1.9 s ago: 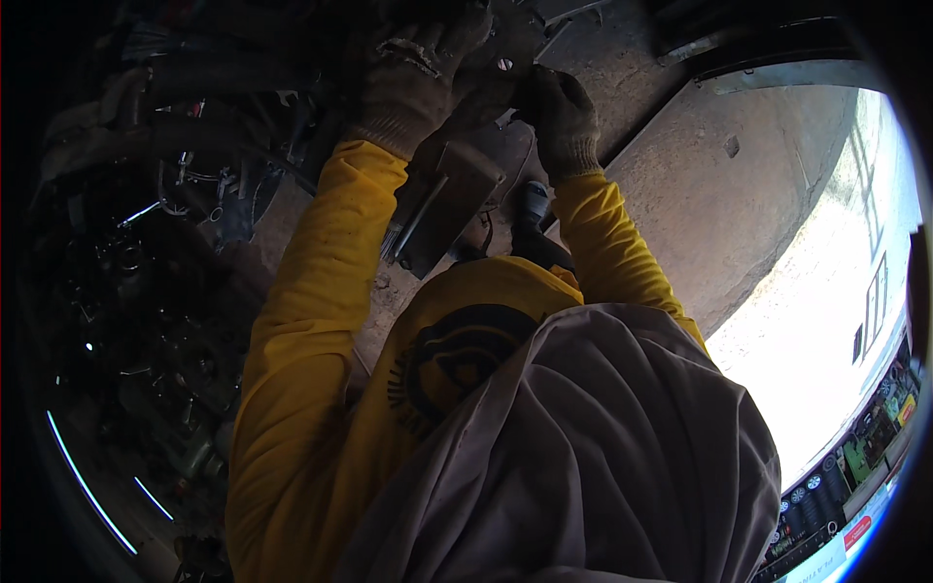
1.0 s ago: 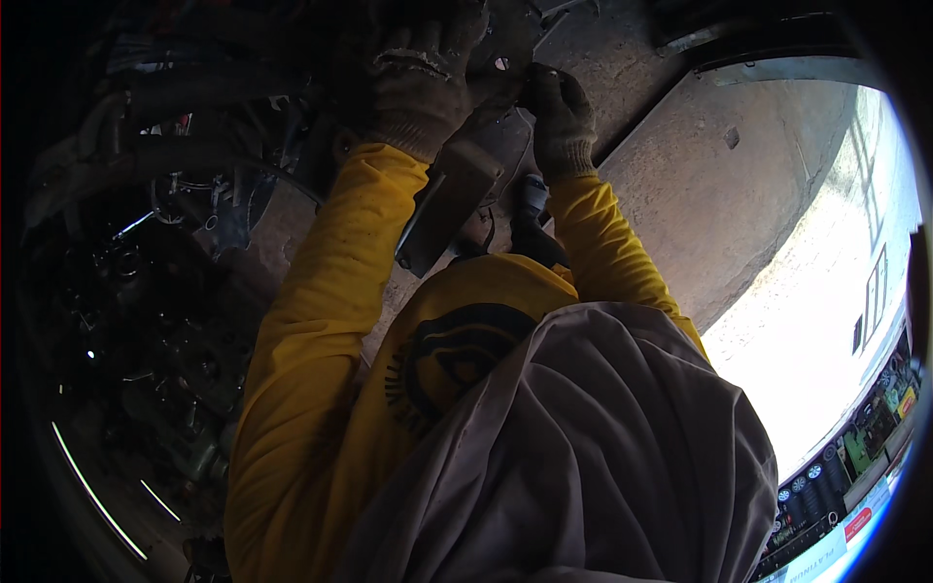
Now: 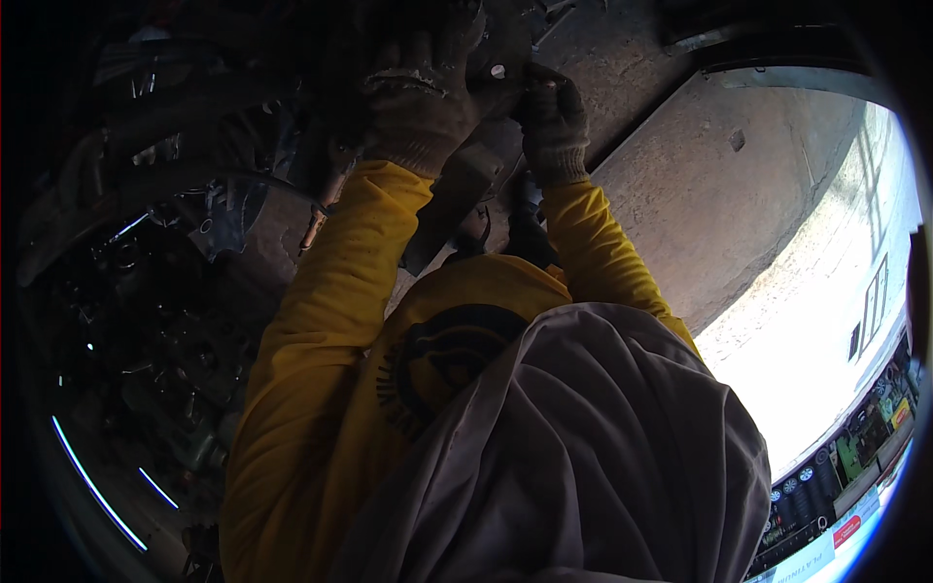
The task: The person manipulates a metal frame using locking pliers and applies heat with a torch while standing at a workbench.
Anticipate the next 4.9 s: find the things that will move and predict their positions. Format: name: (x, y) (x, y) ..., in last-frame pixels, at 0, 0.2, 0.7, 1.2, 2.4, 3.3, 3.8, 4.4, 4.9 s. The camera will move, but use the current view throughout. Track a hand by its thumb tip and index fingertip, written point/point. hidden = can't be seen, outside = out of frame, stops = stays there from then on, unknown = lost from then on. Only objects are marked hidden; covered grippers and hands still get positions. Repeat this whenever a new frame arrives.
thin curved metal rod: (506, 83) (509, 80) (513, 73) (516, 65) (472, 132) (178, 283) (147, 215) (173, 195) (169, 189)
left hand: (518, 86)/(464, 10) (521, 82)/(467, 8) (524, 77)/(471, 6) (528, 79)/(474, 10) (382, 236)/(337, 219) (204, 307)/(204, 300) (152, 227)/(157, 215) (168, 199)/(169, 192) (166, 197)/(169, 188)
right hand: (539, 79)/(527, 69) (547, 74)/(530, 64) (544, 61)/(526, 63) (540, 55)/(521, 68) (593, 99)/(556, 92) (391, 304)/(395, 291) (430, 290)/(433, 286) (372, 340)/(380, 337) (375, 334)/(381, 329)

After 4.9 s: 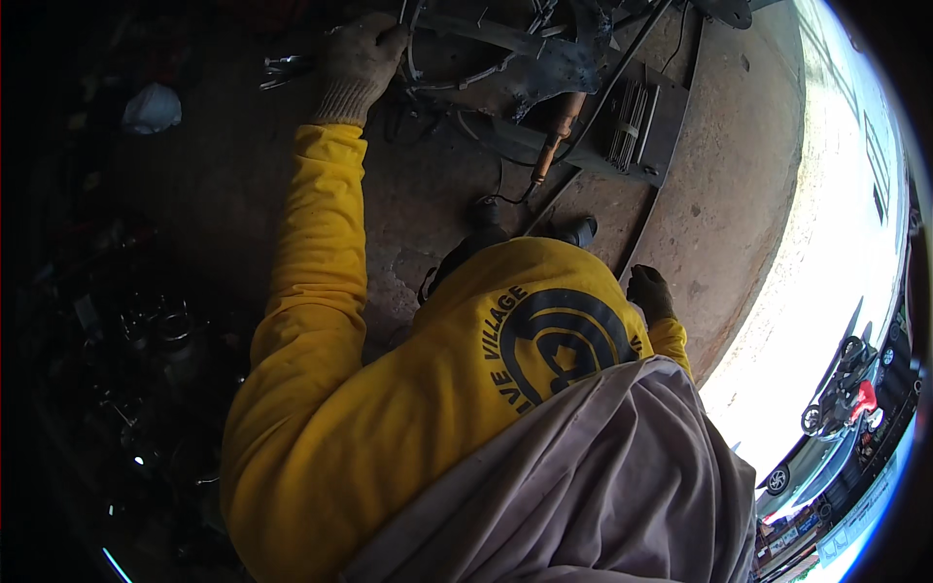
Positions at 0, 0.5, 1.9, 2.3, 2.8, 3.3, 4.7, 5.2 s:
thin curved metal rod: (411, 26) (405, 17) (413, 8) (413, 7) (415, 6) (416, 3) outside outside
right hand: (636, 264)/(629, 266) (627, 266)/(623, 267) (614, 264)/(609, 266) (610, 256)/(606, 259) (606, 253)/(604, 254) (602, 254)/(600, 257) (605, 271)/(602, 273) (601, 280)/(599, 283)

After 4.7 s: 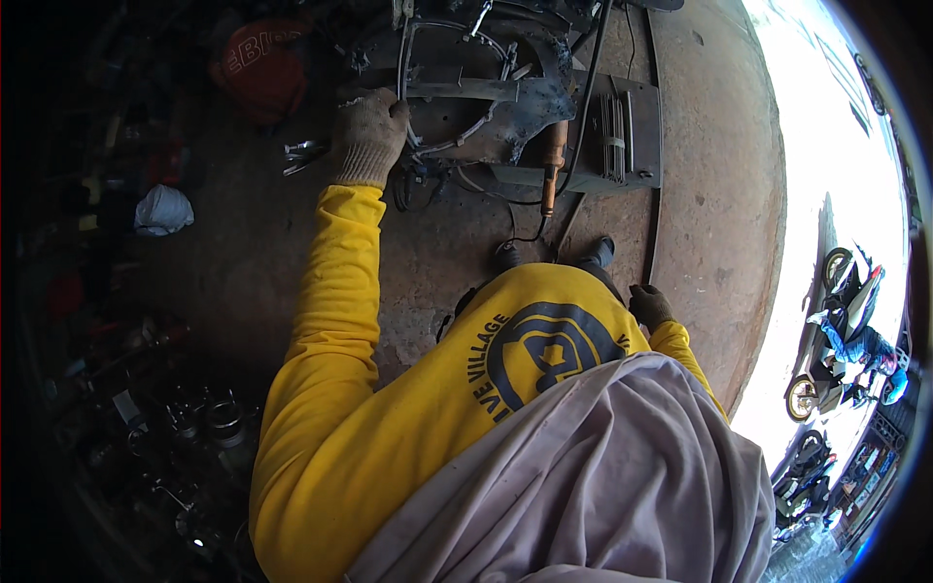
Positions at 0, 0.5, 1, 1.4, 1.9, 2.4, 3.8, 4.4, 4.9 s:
thin curved metal rod: (402, 70) (404, 69) (394, 75) (386, 87) (396, 86) (414, 78) (415, 75) (413, 75) (400, 75)
left hand: (404, 102)/(393, 104) (405, 102)/(394, 104) (400, 111)/(388, 117) (393, 120)/(379, 126) (389, 135)/(386, 136) (411, 121)/(396, 129) (417, 115)/(401, 125) (412, 117)/(397, 126) (395, 119)/(386, 129)
right hand: (631, 282)/(628, 286) (629, 292)/(628, 295) (618, 267)/(615, 272) (626, 230)/(623, 235) (626, 214)/(623, 220) (619, 223)/(616, 230) (615, 221)/(614, 230) (608, 228)/(606, 237) (604, 231)/(604, 243)

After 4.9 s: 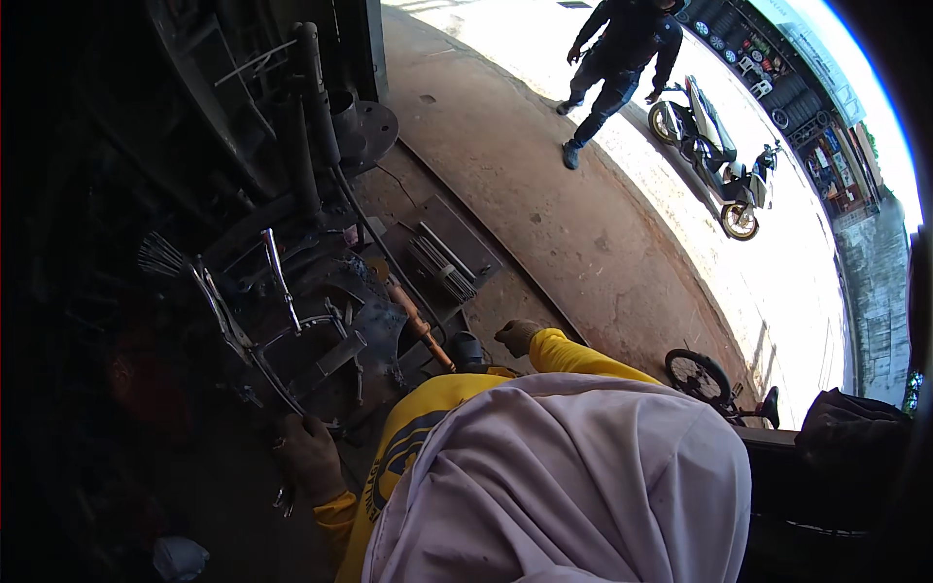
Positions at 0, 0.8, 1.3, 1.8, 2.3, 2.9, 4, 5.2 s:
thin curved metal rod: (278, 386) (279, 392) (279, 387) (284, 389) (281, 391) (273, 402) (500, 306) (394, 116)
left hand: (306, 419)/(306, 430) (305, 418)/(305, 429) (304, 415)/(302, 424) (308, 415)/(305, 425) (308, 413)/(305, 423) (304, 431)/(302, 436) (498, 327)/(493, 324) (502, 257)/(488, 255)
right hand: (495, 337)/(503, 342) (500, 349)/(507, 351) (499, 349)/(506, 349) (495, 354)/(497, 347) (511, 360)/(500, 350) (496, 317)/(501, 320) (513, 287)/(505, 291) (409, 104)/(409, 111)

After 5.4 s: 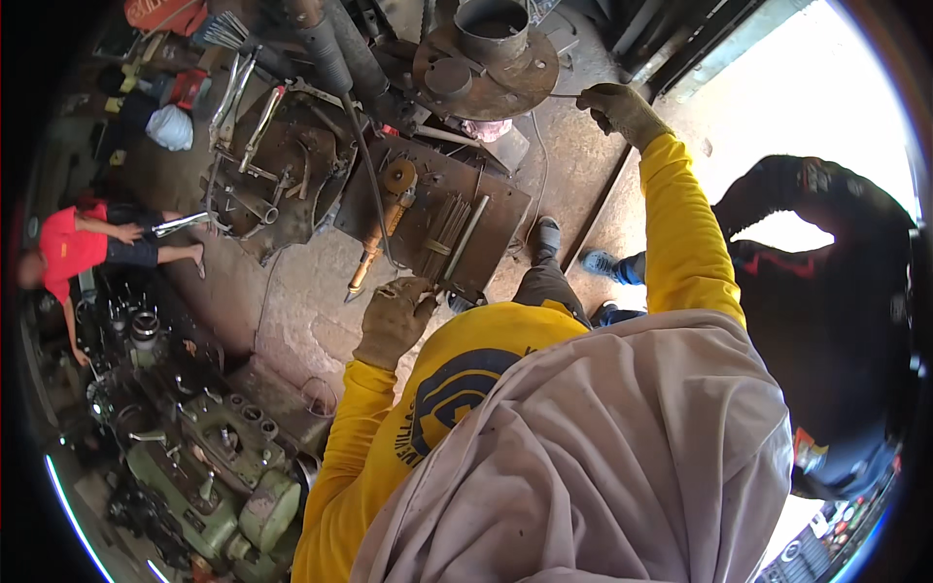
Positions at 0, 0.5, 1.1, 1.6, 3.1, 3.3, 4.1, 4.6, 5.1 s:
thin curved metal rod: (557, 95) (527, 78) (517, 81) (533, 82) (537, 79) (532, 82) (524, 86) (525, 85) (530, 79)
left hand: (434, 300)/(430, 285) (513, 199)/(507, 187) (513, 135)/(510, 125) (518, 77)/(505, 34) (513, 73)/(494, 29) (467, 75)/(459, 41) (475, 91)/(428, 48) (524, 61)/(507, 14) (521, 71)/(498, 42)
right hand: (584, 97)/(582, 108) (570, 72)/(563, 82) (562, 75)/(552, 82) (562, 81)/(548, 79) (593, 27)/(562, 23) (593, 28)/(562, 26) (588, 34)/(554, 38) (582, 34)/(552, 33) (575, 27)/(549, 18)

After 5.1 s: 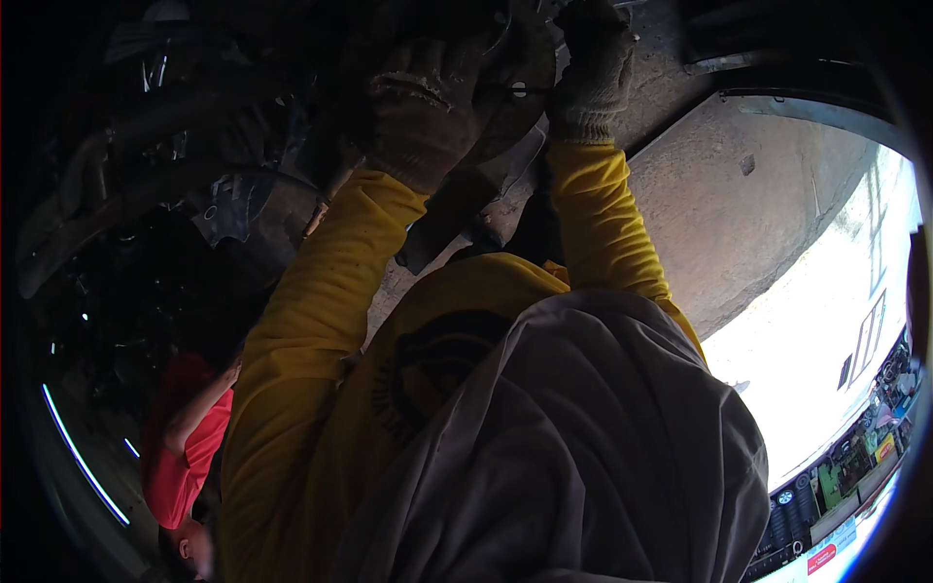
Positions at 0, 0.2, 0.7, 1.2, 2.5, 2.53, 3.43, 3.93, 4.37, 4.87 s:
thin curved metal rod: (522, 90) (526, 91) (527, 94) (526, 99) (533, 93) (530, 91) (517, 153) (340, 279) (260, 318) (214, 315)
left hand: (503, 90)/(477, 41) (506, 90)/(479, 45) (509, 97)/(477, 51) (504, 99)/(481, 43) (493, 89)/(465, 39) (482, 90)/(451, 39) (387, 276)/(361, 262) (346, 292)/(323, 283) (288, 339)/(292, 311) (234, 331)/(239, 311)
right hand: (623, 36)/outside (622, 36)/outside (618, 43)/(581, 8) (616, 62)/(590, 21) (594, 59)/(583, 40) (585, 65)/(579, 45) (619, 136)/(607, 111) (351, 269)/(339, 212) (446, 184)/(441, 175) (478, 211)/(482, 213)

